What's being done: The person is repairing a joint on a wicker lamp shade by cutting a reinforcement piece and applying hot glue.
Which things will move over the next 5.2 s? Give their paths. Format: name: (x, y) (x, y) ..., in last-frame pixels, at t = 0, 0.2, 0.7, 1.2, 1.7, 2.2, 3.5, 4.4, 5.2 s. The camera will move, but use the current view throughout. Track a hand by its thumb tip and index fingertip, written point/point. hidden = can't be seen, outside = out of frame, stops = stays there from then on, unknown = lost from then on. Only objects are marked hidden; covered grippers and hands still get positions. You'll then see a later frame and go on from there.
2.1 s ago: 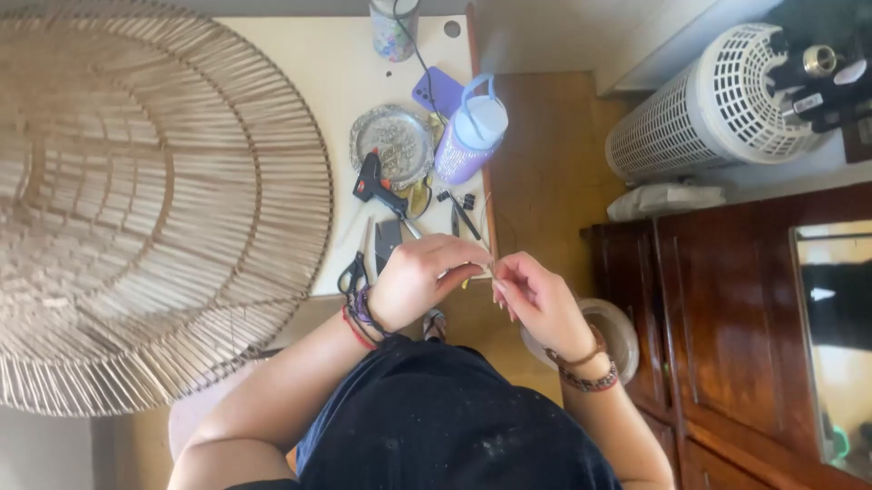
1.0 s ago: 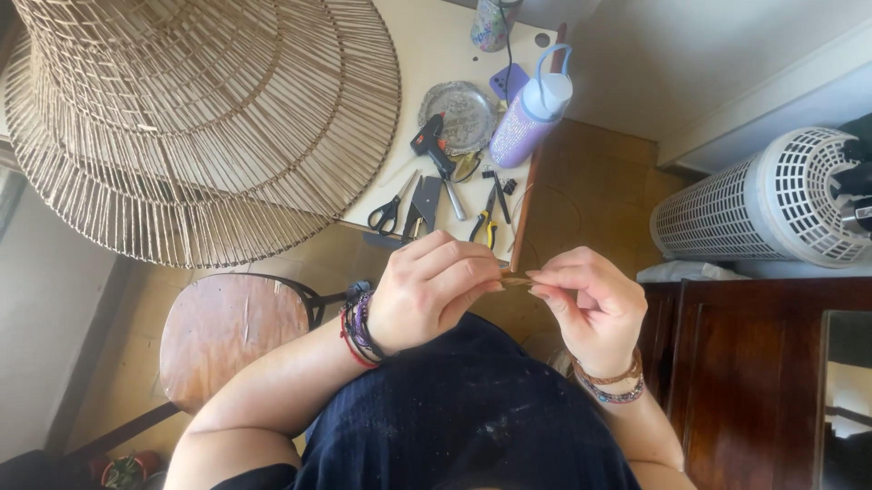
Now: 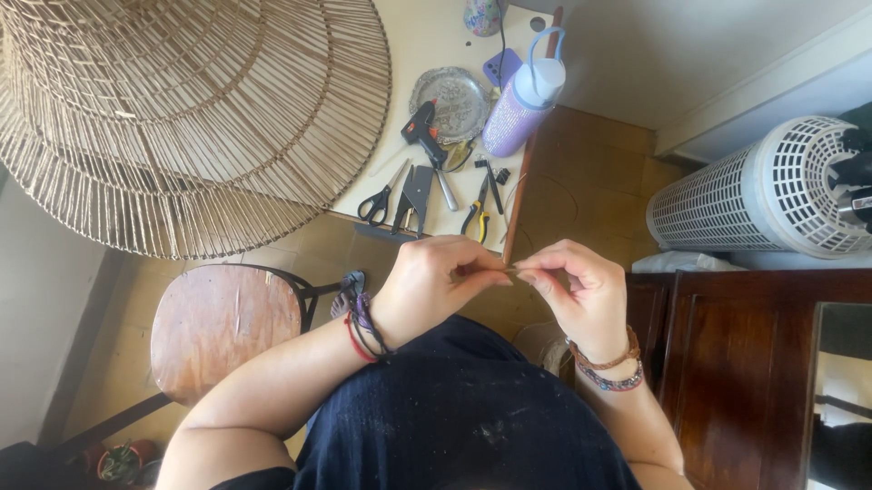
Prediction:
brown paper cord piece: (511, 271) (516, 300) (518, 264) (513, 261) (513, 263) (507, 254) (509, 242) stops
left hand: (510, 277)/(501, 269) (513, 300)/(504, 307) (508, 271)/(504, 265) (504, 262)/(505, 261) (509, 263)/(506, 277) (500, 251)/(501, 269) (498, 248)/(498, 246) (492, 247)/(487, 251) (494, 239)/(498, 237)
right hand: (523, 269)/(520, 271) (519, 295)/(521, 300) (527, 256)/(528, 252) (519, 253)/(517, 255) (524, 250)/(518, 257) (517, 248)/(511, 247) (512, 248)/(514, 248) (508, 248)/(508, 248) (507, 253)/(511, 259)

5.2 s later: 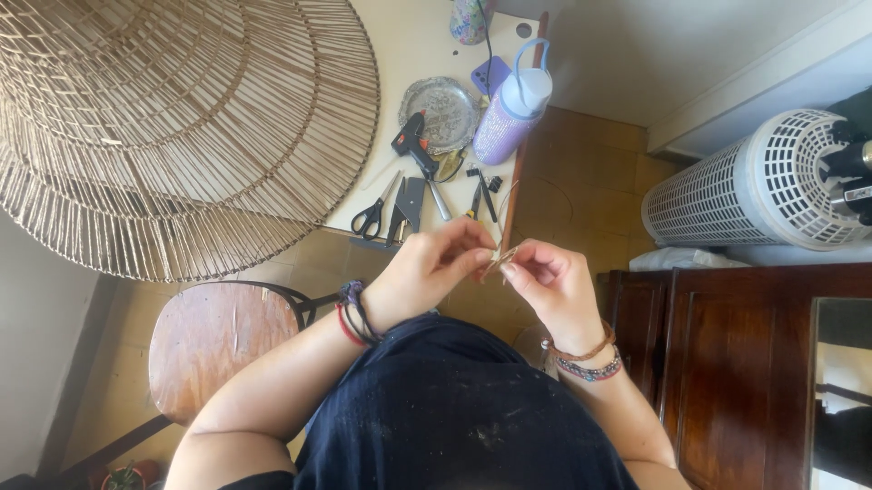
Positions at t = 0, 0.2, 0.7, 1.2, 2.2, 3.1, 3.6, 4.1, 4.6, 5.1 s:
brown paper cord piece: (499, 259) (501, 262) (507, 289) (517, 267) (537, 277) (510, 272) (506, 282) (501, 269) (506, 264) (505, 272)
left hand: (487, 255)/(491, 252) (495, 274)/(485, 270) (500, 289)/(496, 308) (493, 275)/(496, 270) (447, 248)/(454, 248) (501, 275)/(493, 273) (496, 272)/(498, 275) (493, 260)/(494, 266) (497, 275)/(492, 274) (498, 274)/(495, 276)
right hand: (501, 267)/(505, 273) (502, 271)/(506, 273) (493, 295)/(493, 302) (520, 272)/(523, 280) (536, 281)/(532, 281) (518, 270)/(515, 272) (520, 276)/(513, 278) (506, 279)/(502, 287) (514, 268)/(515, 274) (512, 270)/(510, 278)

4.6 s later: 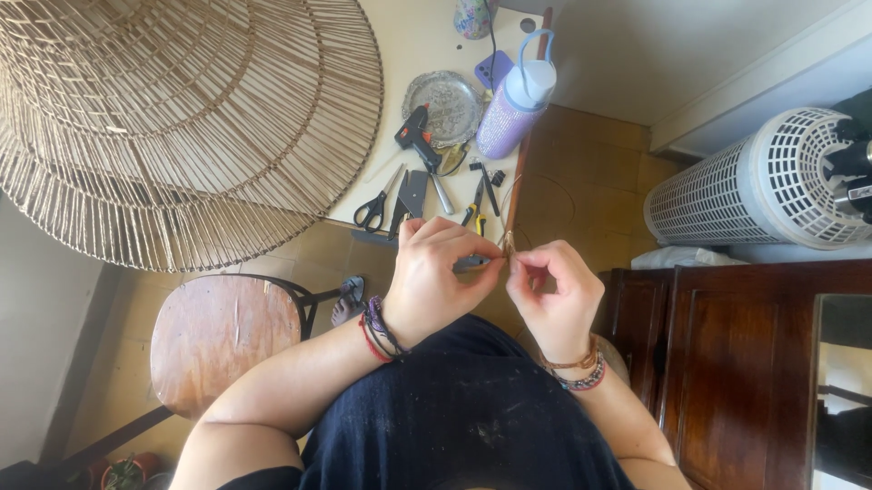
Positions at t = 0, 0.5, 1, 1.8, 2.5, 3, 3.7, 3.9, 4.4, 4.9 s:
brown paper cord piece: (508, 250) (507, 259) (511, 253) (495, 240) (506, 255) (495, 244) (489, 277) (489, 270) (486, 277) (500, 272)
left hand: (499, 261)/(495, 261) (500, 261)/(498, 263) (509, 268)/(511, 273) (495, 245)/(488, 253) (497, 256)/(488, 262) (485, 243)/(478, 249) (481, 291)/(468, 294) (467, 269)/(459, 295) (484, 260)/(477, 274) (489, 262)/(491, 281)
right hand: (517, 256)/(517, 261) (514, 257)/(513, 265) (514, 264)/(521, 276) (521, 253)/(516, 250) (519, 254)/(517, 253) (498, 255)/(501, 248) (500, 281)/(512, 292) (503, 276)/(512, 285) (501, 264)/(501, 284) (515, 238)/(513, 244)

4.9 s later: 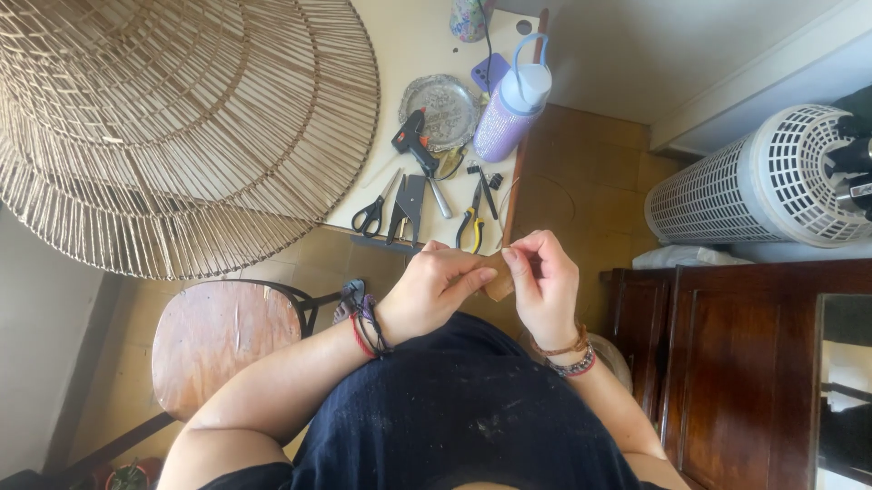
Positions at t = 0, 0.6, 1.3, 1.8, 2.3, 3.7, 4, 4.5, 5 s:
brown paper cord piece: (497, 279) (494, 275) (468, 267) (433, 268) (354, 240) (265, 218) (275, 232) (289, 216) (257, 168)
black-handled scissors: (376, 207) (376, 207) (376, 207) (376, 207) (376, 207) (376, 207) (376, 207) (376, 207) (396, 215)
left hand: (486, 269)/(488, 288) (490, 265)/(485, 284) (479, 284)/(447, 314) (428, 273)/(425, 291) (351, 248)/(351, 264) (263, 238)/(258, 249) (261, 215)/(262, 236) (260, 200)/(246, 223) (245, 163)/(228, 169)
right hand: (512, 245)/(510, 251) (490, 240)/(492, 255) (468, 243)/(482, 262) (423, 244)/(442, 255) (354, 209)/(372, 222) (278, 191)/(295, 218) (276, 196)/(292, 221) (304, 186)/(329, 215) (385, 225)/(403, 218)

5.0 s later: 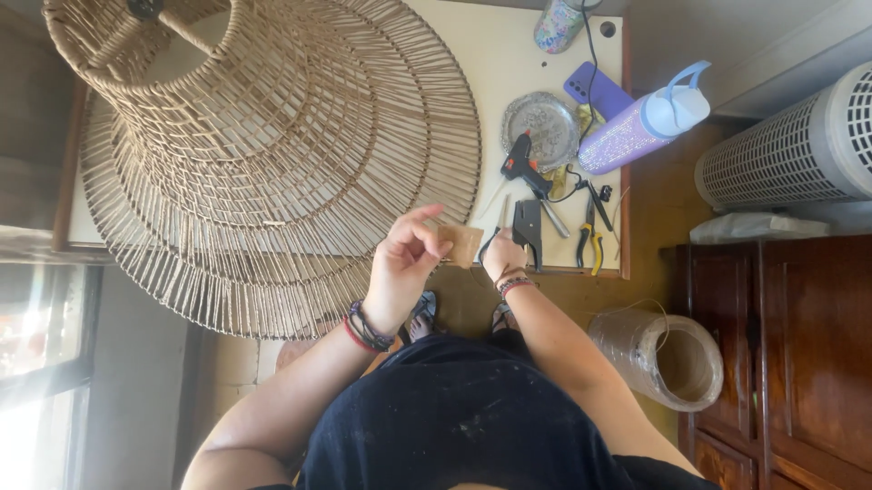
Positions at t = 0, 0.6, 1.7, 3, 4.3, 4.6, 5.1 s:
brown paper cord piece: (461, 245) (498, 239) (784, 329) (794, 362) (805, 340) stops
black-handled scissors: (496, 234) (506, 258) (747, 361) (852, 380) (757, 372) (762, 368) (759, 365)
left hand: (446, 242)/(434, 251) (493, 250)/(494, 215) (772, 345)/(788, 309) (788, 380)/(823, 333) (786, 351)/(814, 323) stops
right hand: (489, 247)/(505, 237) (500, 279)/(510, 271) (723, 382)/(728, 365) (826, 389)/(815, 363) (739, 398)/(734, 373) (745, 391)/(739, 372) (736, 382)/(738, 374)

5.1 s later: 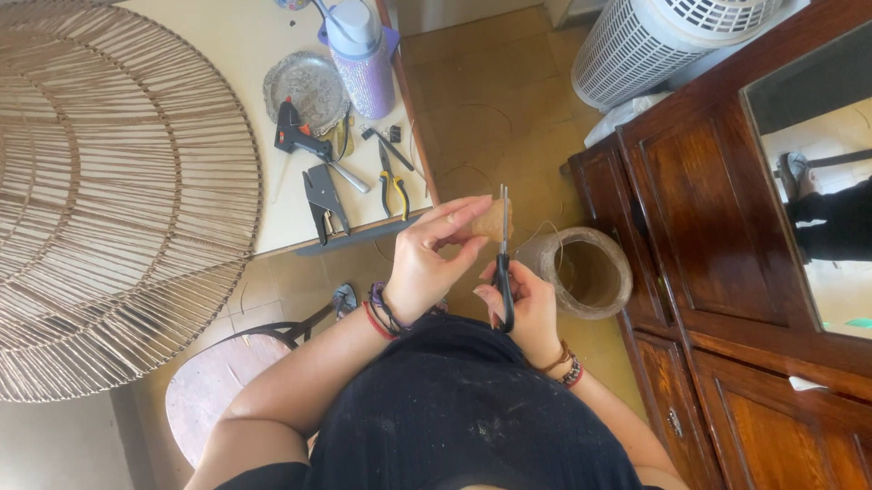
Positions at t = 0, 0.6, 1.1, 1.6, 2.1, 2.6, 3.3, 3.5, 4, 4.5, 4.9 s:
brown paper cord piece: (490, 220) (484, 220) (487, 253) (480, 259) (481, 258) (475, 259) (470, 247) (467, 239) (461, 237) (483, 263) (485, 260)
black-handled scissors: (501, 261) (519, 257) (532, 283) (525, 282) (531, 283) (522, 283) (518, 273) (513, 270) (543, 255) (532, 266) (528, 262)
left hand: (482, 238)/(486, 200) (472, 243)/(482, 198) (468, 273)/(492, 231) (462, 284)/(486, 240) (460, 288)/(479, 241) (465, 250)/(475, 234) (463, 241)/(475, 235) (458, 233)/(470, 227) (454, 242)/(465, 226) (473, 275)/(489, 251) (477, 275)/(493, 250)
right hand: (476, 287)/(484, 278) (499, 288)/(498, 270) (544, 334)/(535, 295) (532, 331)/(531, 296) (541, 320)/(545, 296) (540, 307)/(544, 288) (531, 298)/(537, 278) (532, 291)/(533, 276) (549, 306)/(552, 270) (547, 315)/(538, 279) (542, 309)/(540, 274)

